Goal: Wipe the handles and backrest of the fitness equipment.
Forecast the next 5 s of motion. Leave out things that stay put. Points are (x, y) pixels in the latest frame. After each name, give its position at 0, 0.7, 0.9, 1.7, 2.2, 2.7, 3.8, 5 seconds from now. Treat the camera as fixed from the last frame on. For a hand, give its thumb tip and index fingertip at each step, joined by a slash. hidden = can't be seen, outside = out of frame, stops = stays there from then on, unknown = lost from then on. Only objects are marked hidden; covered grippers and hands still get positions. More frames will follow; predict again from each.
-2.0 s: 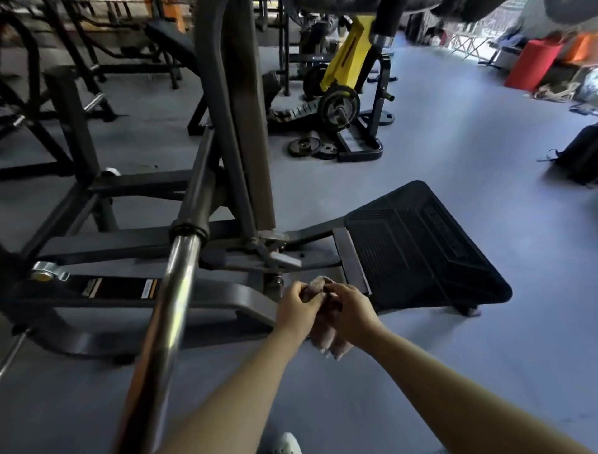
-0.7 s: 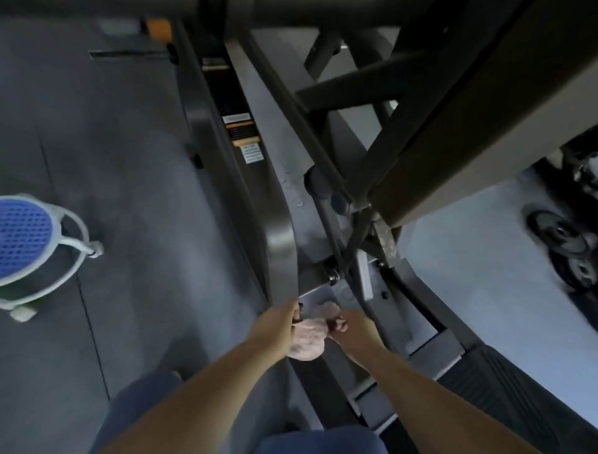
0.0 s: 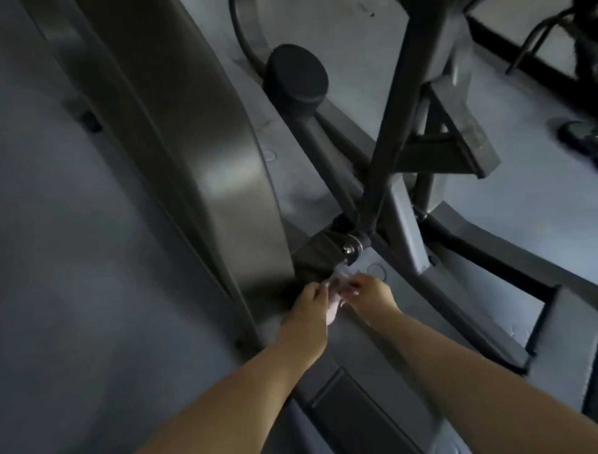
pink and grey striped rag: (335, 292) (340, 242) (332, 238) (342, 246) (349, 260) (372, 247) (372, 244) (388, 183)
left hand: (322, 308)/(327, 276) (344, 266)/(334, 232) (327, 266)/(324, 244) (314, 282)/(329, 249) (310, 284)/(335, 256) (318, 256)/(353, 239) (325, 268)/(353, 242) (377, 195)/(378, 188)
right hand: (343, 291)/(341, 296) (339, 250)/(336, 226) (327, 249)/(327, 227) (334, 245)/(332, 227) (359, 272)/(348, 260) (383, 267)/(383, 250) (363, 257)/(384, 227) (383, 220)/(385, 189)

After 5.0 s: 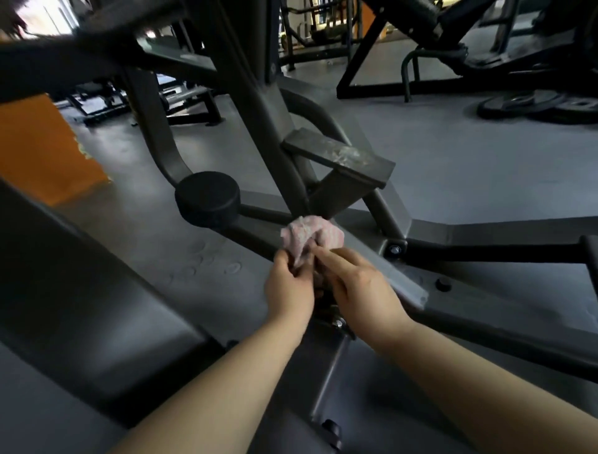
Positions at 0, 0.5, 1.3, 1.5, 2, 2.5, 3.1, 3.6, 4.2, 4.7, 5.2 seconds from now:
pink and grey striped rag: (309, 237) (299, 165) (292, 162) (291, 164) (283, 170) (290, 186) outside outside (300, 75) (328, 60) (332, 60)
left hand: (309, 254)/(307, 247) (321, 185)/(306, 158) (298, 194)/(308, 177) (294, 214)/(305, 180) (310, 191)/(318, 175) (276, 211)/(284, 179) outside outside (264, 105)/(278, 92) (295, 57)/(280, 39) (302, 58)/(275, 45)
right hand: (328, 276)/(309, 244) (347, 227)/(360, 166) (363, 211)/(362, 164) (359, 215)/(361, 164) (363, 216)/(363, 166) (368, 239)/(366, 178) (314, 186)/(326, 121) (326, 191)/(333, 157) (316, 209)/(333, 148) (326, 182)/(341, 135) (322, 194)/(327, 152)

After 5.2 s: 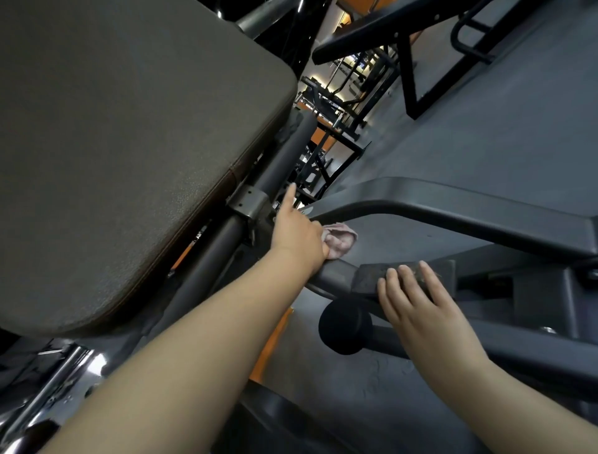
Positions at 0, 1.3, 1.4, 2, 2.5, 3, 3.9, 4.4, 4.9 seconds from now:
pink and grey striped rag: (337, 241) (253, 269) (253, 269) (240, 264) (238, 255) (290, 281) outside (496, 449) (477, 449)
left hand: (326, 233)/(309, 231) (249, 265)/(255, 227) (256, 271)/(260, 229) (288, 272)/(256, 231) (295, 262)/(255, 230) (300, 219)/(294, 183) (360, 340)/(366, 320) outside/(488, 449) outside/(476, 445)
right hand: (406, 326)/(391, 276) (416, 323)/(397, 275) (417, 325)/(397, 275) (415, 313)/(398, 271) (412, 317)/(395, 271) (415, 328)/(399, 278) (413, 341)/(392, 295) outside outside

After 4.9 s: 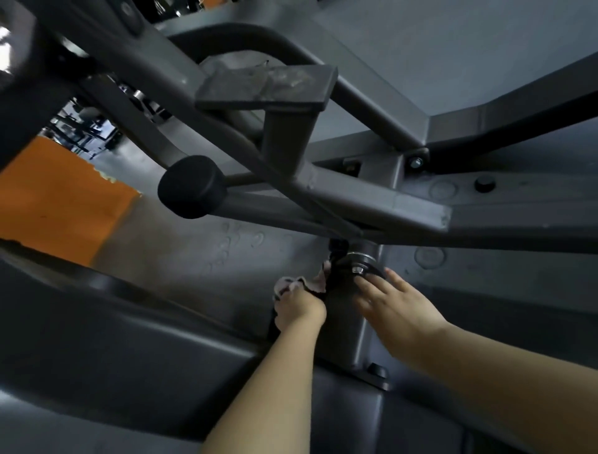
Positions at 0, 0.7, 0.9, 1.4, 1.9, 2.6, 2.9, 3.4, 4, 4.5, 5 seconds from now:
pink and grey striped rag: (299, 286) outside outside outside outside outside outside outside outside (102, 35) outside
left hand: (307, 298)/(298, 288) (201, 111)/outside outside outside outside outside outside (86, 29)/outside outside (122, 91)/(108, 32) outside
right hand: (379, 327)/(353, 285) (239, 138)/(248, 48) (258, 165)/(260, 111) (237, 137)/(233, 50) (243, 139)/(232, 60) (250, 148)/(224, 73) (248, 155)/(219, 80) (249, 165)/(237, 76) (247, 145)/(230, 59) (267, 135)/(267, 93) (179, 279)/(162, 242)

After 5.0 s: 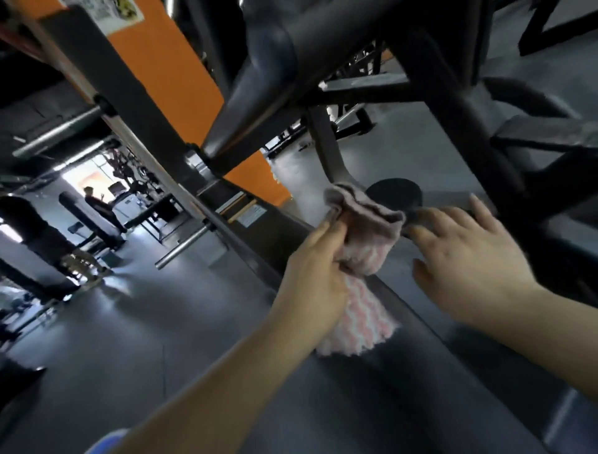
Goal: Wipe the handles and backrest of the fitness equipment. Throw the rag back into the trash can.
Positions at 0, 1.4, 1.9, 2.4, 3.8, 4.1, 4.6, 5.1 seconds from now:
pink and grey striped rag: (362, 267) hidden hidden hidden outside outside outside (69, 198)

